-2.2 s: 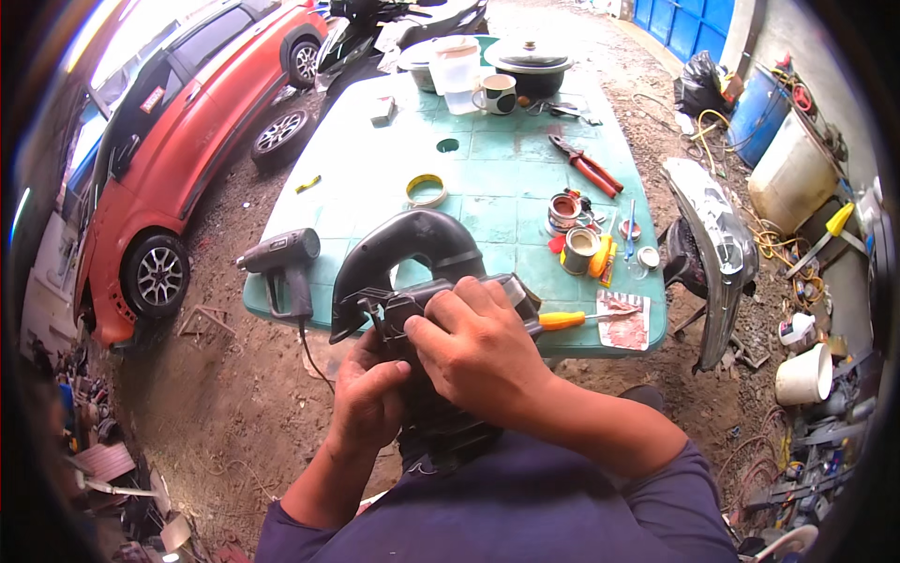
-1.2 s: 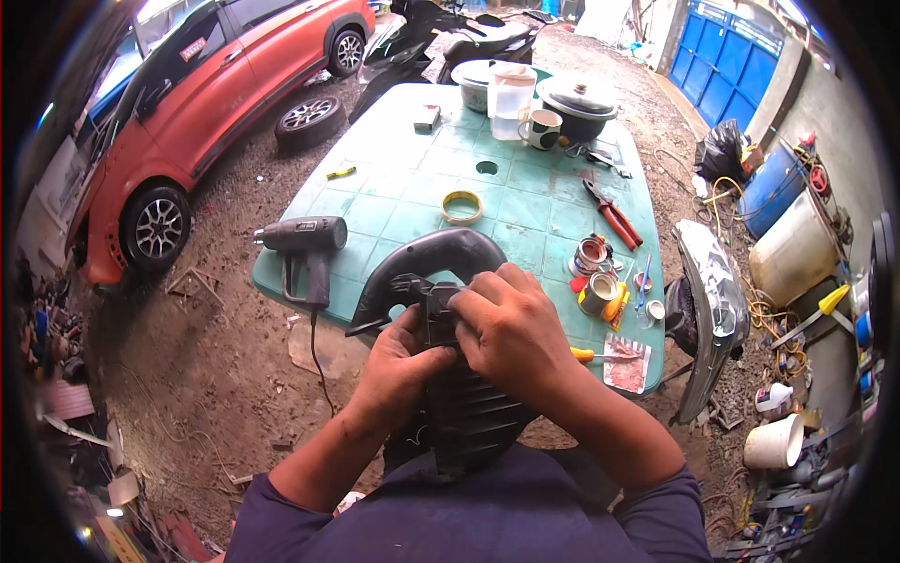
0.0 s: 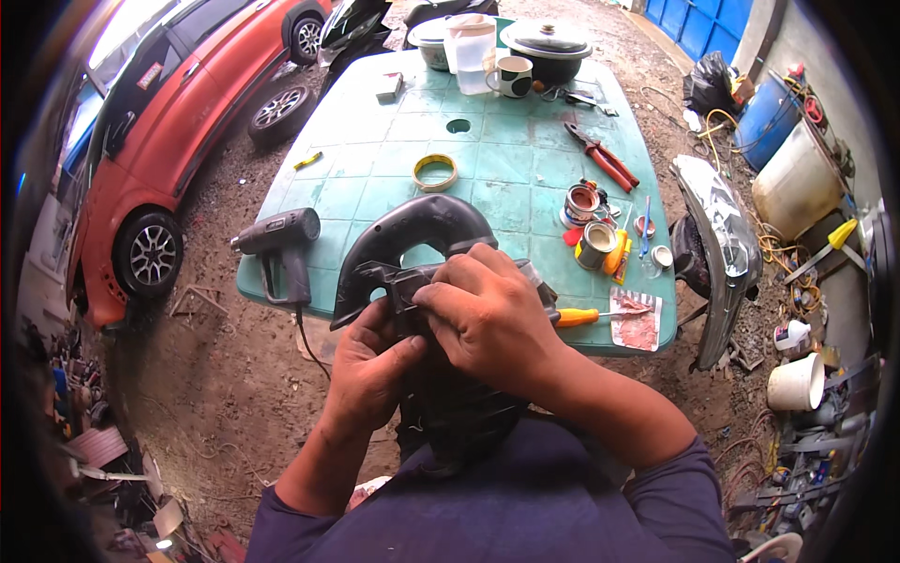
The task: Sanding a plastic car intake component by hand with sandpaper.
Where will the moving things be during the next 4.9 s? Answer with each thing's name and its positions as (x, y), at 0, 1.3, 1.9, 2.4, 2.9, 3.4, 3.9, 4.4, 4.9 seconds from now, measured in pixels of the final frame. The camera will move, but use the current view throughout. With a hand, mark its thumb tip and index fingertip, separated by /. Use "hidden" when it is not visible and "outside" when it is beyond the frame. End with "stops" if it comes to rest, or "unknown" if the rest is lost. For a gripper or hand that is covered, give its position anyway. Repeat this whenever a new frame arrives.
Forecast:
small black plastic fragment: (406, 293) (406, 296) (402, 301) (405, 296) (396, 298) (403, 299) (424, 316) (404, 317) (399, 332)
left hand: (422, 340)/(420, 289) (405, 336)/(416, 300) (406, 337)/(421, 302) (404, 335)/(419, 301) (403, 336)/(419, 303) (400, 327)/(418, 290) (437, 355)/(446, 314) (420, 342)/(435, 313) (403, 360)/(420, 319)
right hand: (439, 313)/(428, 300) (435, 317)/(426, 304) (429, 319)/(418, 306) (438, 316)/(427, 303) (429, 320)/(432, 316) (436, 324)/(424, 276) (459, 345)/(434, 294) (454, 359)/(433, 296) (465, 396)/(449, 338)

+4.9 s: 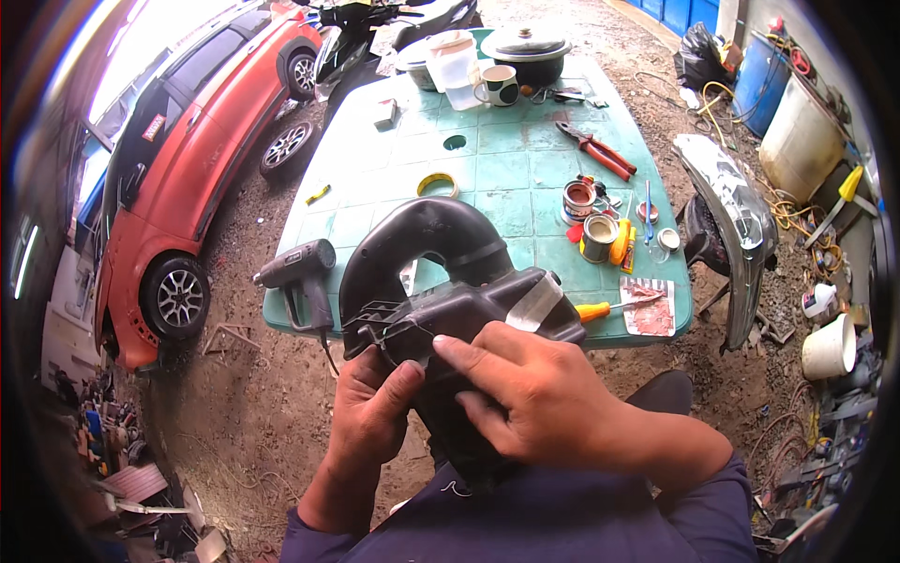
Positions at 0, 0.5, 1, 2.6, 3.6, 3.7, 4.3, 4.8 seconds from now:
black plastic air intake housing: (453, 345) (463, 342) (467, 354) (429, 172) (443, 266) (450, 269) (452, 287) (426, 290)
orange-handled screwdriver with stained tip: (602, 310) (602, 310) (602, 310) (686, 245) (596, 311) stops
yellow-handled screwdriver: (622, 239) (622, 239) (622, 239) (622, 239) hidden hidden (648, 217) (797, 171)
left hand: (411, 367)/(426, 328) (411, 363)/(427, 327) (399, 345)/(419, 319) (440, 322)/(431, 289) (442, 385)/(451, 354) (447, 393)/(459, 358) (441, 408)/(458, 377) (459, 407)/(465, 380)
right hand: (472, 396)/(450, 343) (468, 400)/(444, 345) (585, 341)/(579, 300) (681, 244)/(685, 226) (609, 267)/(623, 235) (608, 262)/(624, 237) (654, 228)/(652, 208) unknown

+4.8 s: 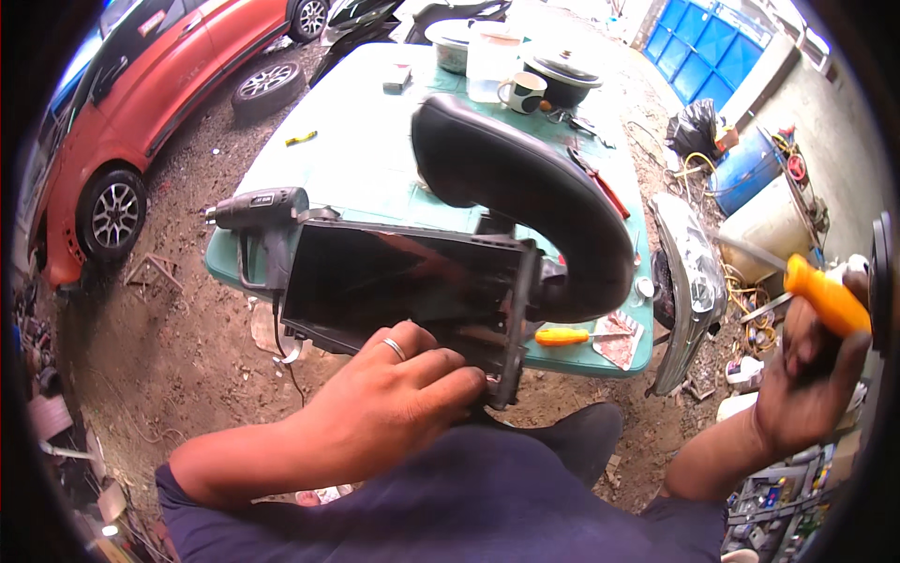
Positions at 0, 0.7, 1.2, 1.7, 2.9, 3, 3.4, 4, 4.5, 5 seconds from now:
black plastic air intake housing: (436, 281) (408, 326) (414, 334) (430, 328) (440, 326) (434, 320) (473, 243) (509, 253) (505, 230) (499, 237)
small black plastic fragment: hidden hidden hidden hidden hidden hidden hidden (484, 254) (478, 234) (477, 239)
yellow-handled screwdriver: (809, 284) (460, 381) (485, 383) (509, 380) (554, 391) (623, 409) (717, 375) (603, 355) (458, 276) (454, 304)
left hand: (448, 416)/(466, 389) (457, 425)/(453, 421) (468, 422)/(453, 422) (478, 425)/(450, 403) (481, 420)/(483, 391) (483, 418)/(491, 390) (482, 363)/(477, 320) (481, 280)/(479, 237) (466, 268)/(471, 223) (440, 246)/(468, 222)
right hand: (859, 342)/(840, 264) (476, 478)/(510, 357) (467, 436)/(525, 359) (490, 416)/(528, 351) (546, 442)/(613, 379) (691, 468)/(706, 381) (768, 385)/(751, 360) (578, 378)/(585, 336) (458, 280)/(483, 264) (456, 305)/(487, 301)

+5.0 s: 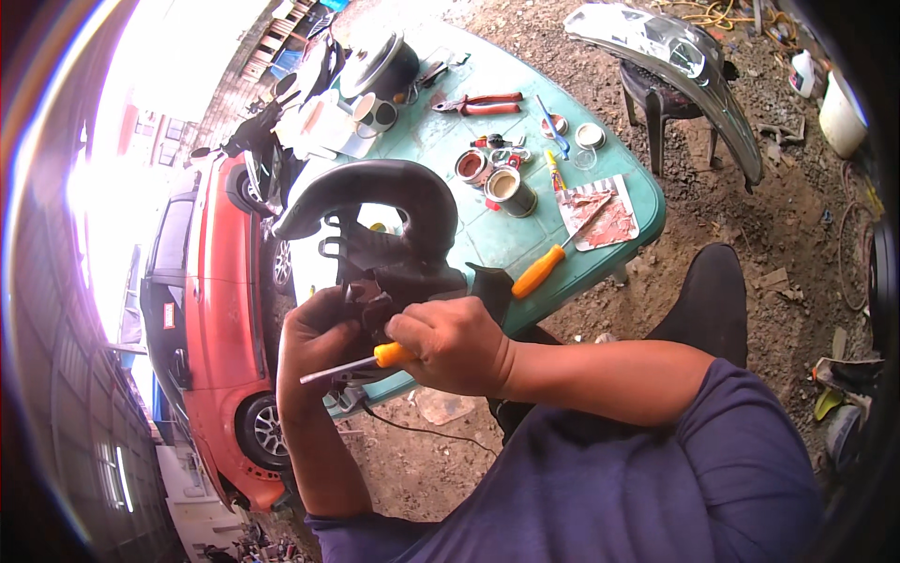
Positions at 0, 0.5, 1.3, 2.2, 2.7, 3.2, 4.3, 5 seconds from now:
black plastic air intake housing: (394, 274) (369, 297) (398, 340) (415, 360) (419, 362) (423, 366) (424, 372) (409, 367)
small black plastic fragment: (368, 303) (375, 275) hidden hidden hidden hidden hidden (377, 378)
yellow-handled screwdriver: (382, 358) (378, 311) (340, 272) (345, 307) (347, 310) (349, 309) (353, 323) (394, 413)
left hand: (358, 327)/(363, 293) (354, 309)/(356, 281) (346, 305)/(352, 282) (355, 335)/(362, 308) (358, 340)/(366, 312) (360, 344)/(370, 315) (369, 360)/(373, 325) (414, 414)/(394, 373)
right hand: (397, 351)/(402, 336) (387, 308)/(402, 300) (354, 272)/(354, 266) (360, 312)/(360, 304) (365, 316)/(366, 304) (365, 316)/(362, 308) (374, 327)/(365, 321) (410, 403)/(395, 394)

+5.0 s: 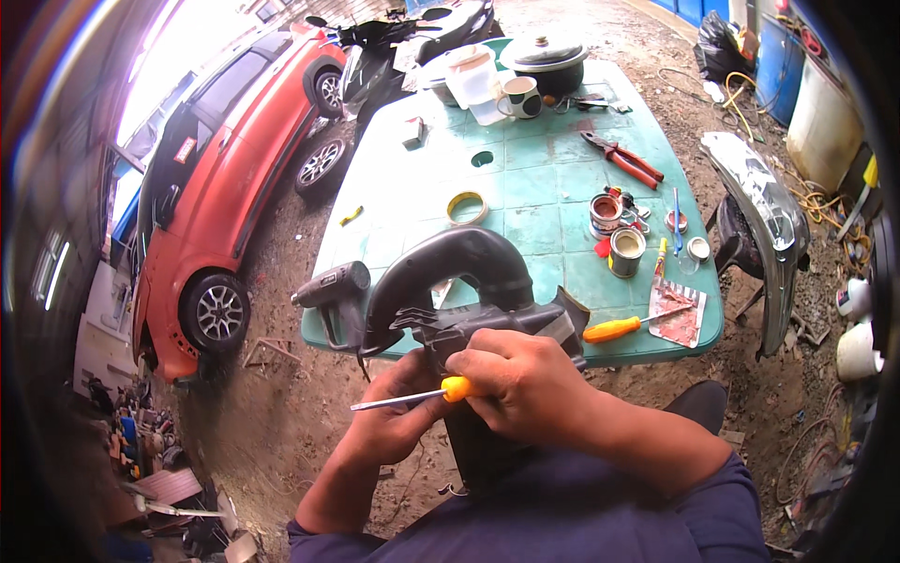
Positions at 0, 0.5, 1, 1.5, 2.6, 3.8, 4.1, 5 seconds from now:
black plastic air intake housing: (478, 352) (479, 358) (472, 366) (469, 367) (475, 371) (478, 392) (479, 391) (487, 398)
small black plastic fragment: (443, 346) (444, 350) (437, 357) hidden (430, 380) (439, 346) (443, 340) (457, 339)
yellow-handled screwdriver: (447, 390) (453, 387) (455, 385) (447, 389) (499, 408) (506, 368) (524, 333) (494, 331)
left hand: (459, 399)/(456, 349) (461, 402)/(459, 354) (454, 391)/(455, 355) (457, 395)/(461, 376) (436, 409)/(439, 372) (430, 352)/(450, 339) (429, 343)/(447, 329) (443, 365)/(460, 332)
right hand: (468, 388)/(463, 374) (475, 389)/(459, 370) (468, 394)/(449, 363) (469, 397)/(456, 381) (541, 460)/(509, 408) (563, 384)/(531, 363) (528, 351)/(512, 324) (494, 342)/(496, 340)

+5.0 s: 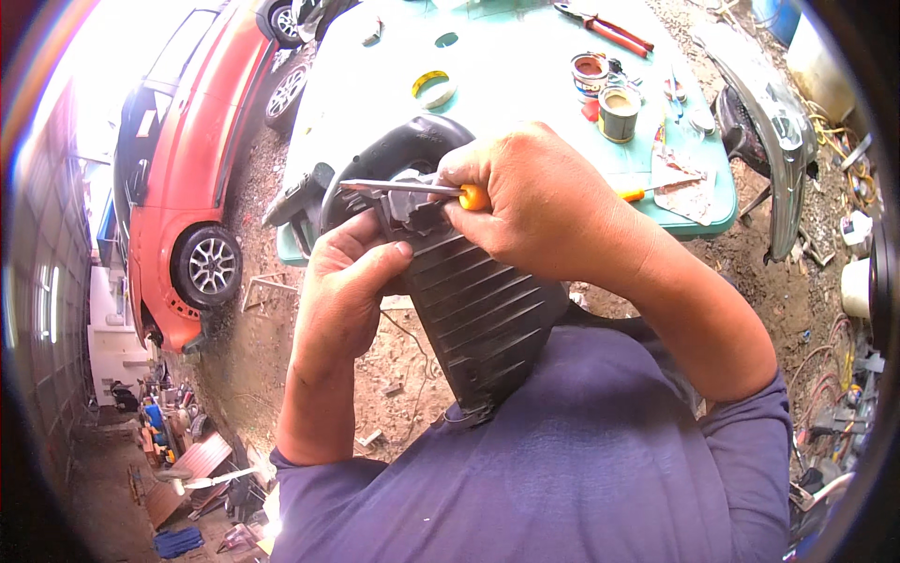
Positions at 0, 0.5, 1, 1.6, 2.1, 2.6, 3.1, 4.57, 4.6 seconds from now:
black plastic air intake housing: (464, 281) (473, 277) (468, 256) (472, 260) (436, 195) (432, 182) (398, 153) stops
small black plastic fragment: (416, 211) (414, 199) (411, 198) (487, 129) (550, 78) (558, 125) (435, 188) (525, 244) (526, 244)
yellow-handled screwdriver: (458, 194) (444, 190) (543, 237) (414, 185) (603, 81) (606, 128) (582, 112) (544, 136) (544, 136)
left hand: (403, 246)/(422, 207) (404, 218)/(425, 194) (400, 206)/(423, 195) (411, 200)/(433, 190) (360, 154)/(377, 147) (357, 173)/(360, 164) (440, 215)/(427, 195) (531, 275)/(518, 267) (529, 275)/(515, 266)
right hand: (459, 207)/(464, 207) (452, 201)/(458, 199) (533, 254)/(505, 189) (457, 208)/(453, 195) (572, 95)/(567, 88) (578, 143)/(572, 129) (558, 136)/(555, 108) (588, 164)/(598, 159) (595, 166)/(604, 161)

